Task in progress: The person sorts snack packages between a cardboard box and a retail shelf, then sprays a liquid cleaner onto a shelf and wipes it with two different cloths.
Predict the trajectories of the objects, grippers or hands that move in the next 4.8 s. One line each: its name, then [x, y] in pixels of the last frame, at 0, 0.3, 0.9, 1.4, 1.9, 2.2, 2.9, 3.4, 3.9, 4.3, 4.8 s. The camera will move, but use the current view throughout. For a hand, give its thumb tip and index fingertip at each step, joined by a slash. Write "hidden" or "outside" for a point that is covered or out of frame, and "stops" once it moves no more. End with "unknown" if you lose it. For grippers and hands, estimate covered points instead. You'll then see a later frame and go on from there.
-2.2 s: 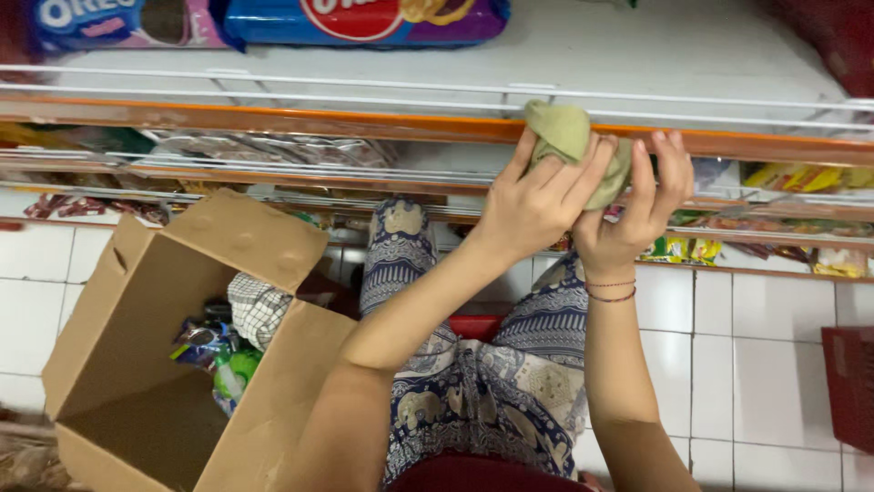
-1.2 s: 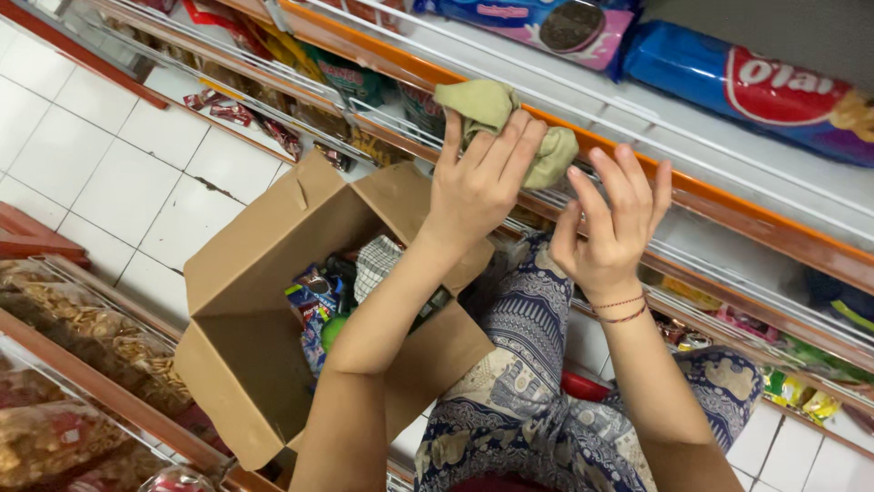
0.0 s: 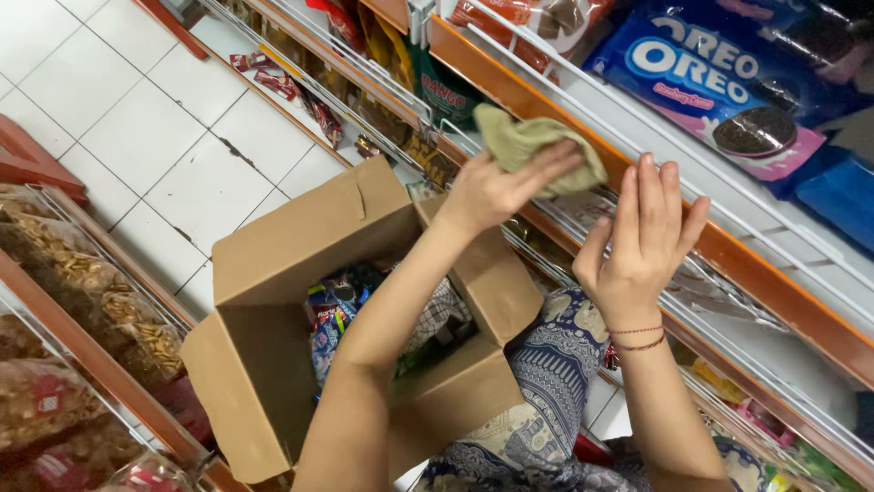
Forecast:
light green cloth: [539, 150] [488, 121] [583, 163] [530, 123] [509, 85] [547, 117] [427, 52] [408, 217] [357, 269] [374, 277] [353, 292]
black and white checkered cloth: [440, 312] [440, 312] [440, 312] [440, 312] [440, 312] [440, 312] [440, 312] [440, 312] [412, 271] [424, 270] [430, 298]
left hand: [544, 166]/[567, 141] [494, 150]/[510, 100] [584, 188]/[615, 155] [541, 173]/[558, 116] [517, 142]/[528, 78] [535, 143]/[552, 115] [404, 75]/[409, 31] [400, 212]/[406, 179] [364, 287]/[365, 268] [378, 290]/[367, 271] [462, 339]/[405, 262]
right hand: [612, 221]/[634, 172] [608, 218]/[637, 170] [611, 217]/[645, 176] [603, 224]/[631, 180] [599, 231]/[618, 187] [597, 233]/[619, 188] [592, 233]/[622, 193] [485, 234]/[496, 173] [427, 296]/[412, 248] [429, 279]/[429, 271] [433, 287]/[422, 280]

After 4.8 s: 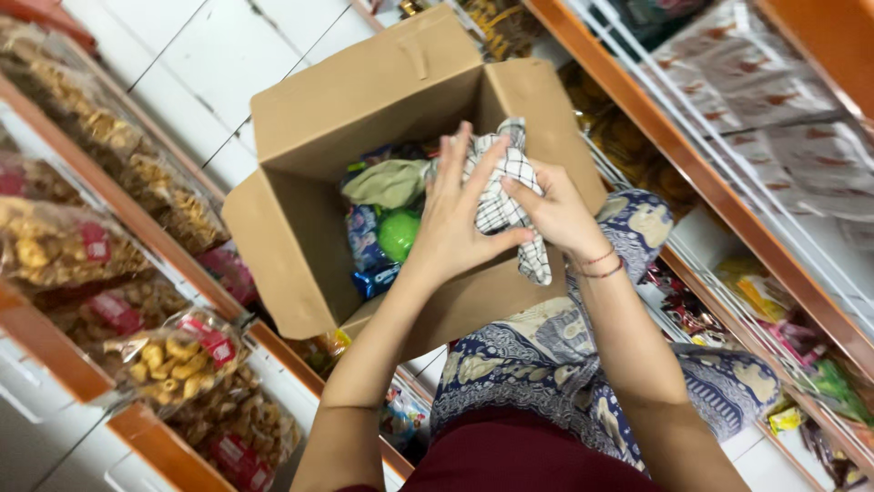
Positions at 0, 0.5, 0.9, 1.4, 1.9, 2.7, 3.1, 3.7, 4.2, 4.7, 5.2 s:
black and white checkered cloth: [503, 189] outside outside outside outside outside outside outside outside outside outside
left hand: [531, 236]/[493, 135] [684, 88]/outside [770, 62]/outside [728, 41]/outside outside [745, 21]/outside outside outside outside outside outside
right hand: [502, 181]/[489, 172] [810, 109]/outside [797, 115]/[869, 41] [762, 90]/[837, 7] [759, 86]/[825, 11] [753, 84]/outside outside outside outside outside outside

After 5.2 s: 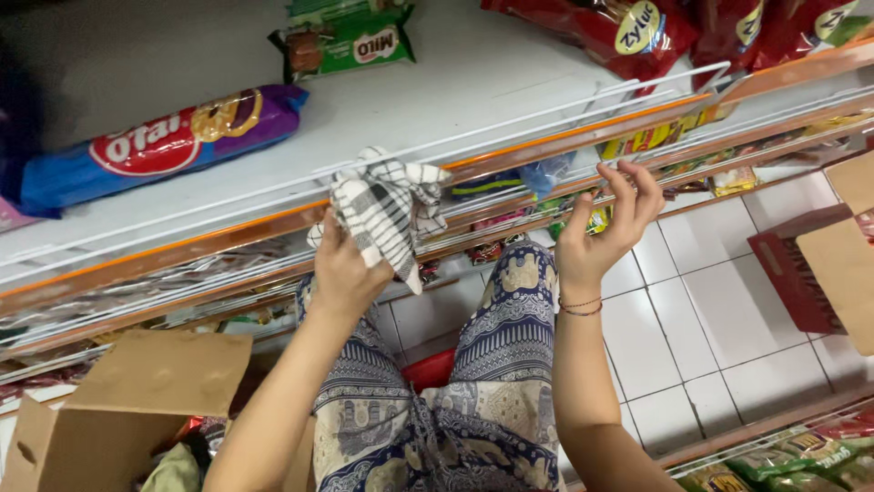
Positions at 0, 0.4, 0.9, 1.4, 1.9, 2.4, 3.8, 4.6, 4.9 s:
black and white checkered cloth: [382, 209] [523, 164] [708, 131] [331, 225] [421, 184] [507, 178] [425, 176] [671, 105] [732, 84]
left hand: [392, 232]/[399, 205] [501, 211]/[506, 194] [648, 167]/[660, 145] [398, 237]/[363, 199] [448, 200]/[439, 183] [510, 203]/[510, 202] [450, 197]/[454, 175] [628, 154]/[647, 127] [687, 142]/[714, 112]
right hand: [585, 192]/[599, 169] [613, 181]/[634, 158] [659, 189]/[679, 164] [577, 172]/[591, 143] [528, 162]/[550, 149] [538, 174]/[559, 168] [655, 177]/[675, 163] [659, 178]/[680, 160] [665, 179]/[689, 161]

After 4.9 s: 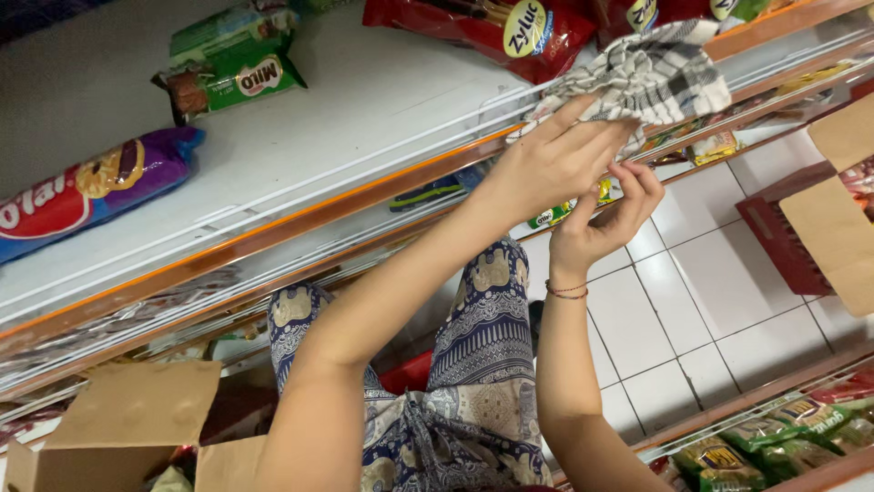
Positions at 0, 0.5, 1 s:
black and white checkered cloth: [642, 85] [419, 183] [593, 106]
left hand: [604, 150]/[627, 116] [435, 211]/[439, 187] [556, 165]/[557, 155]

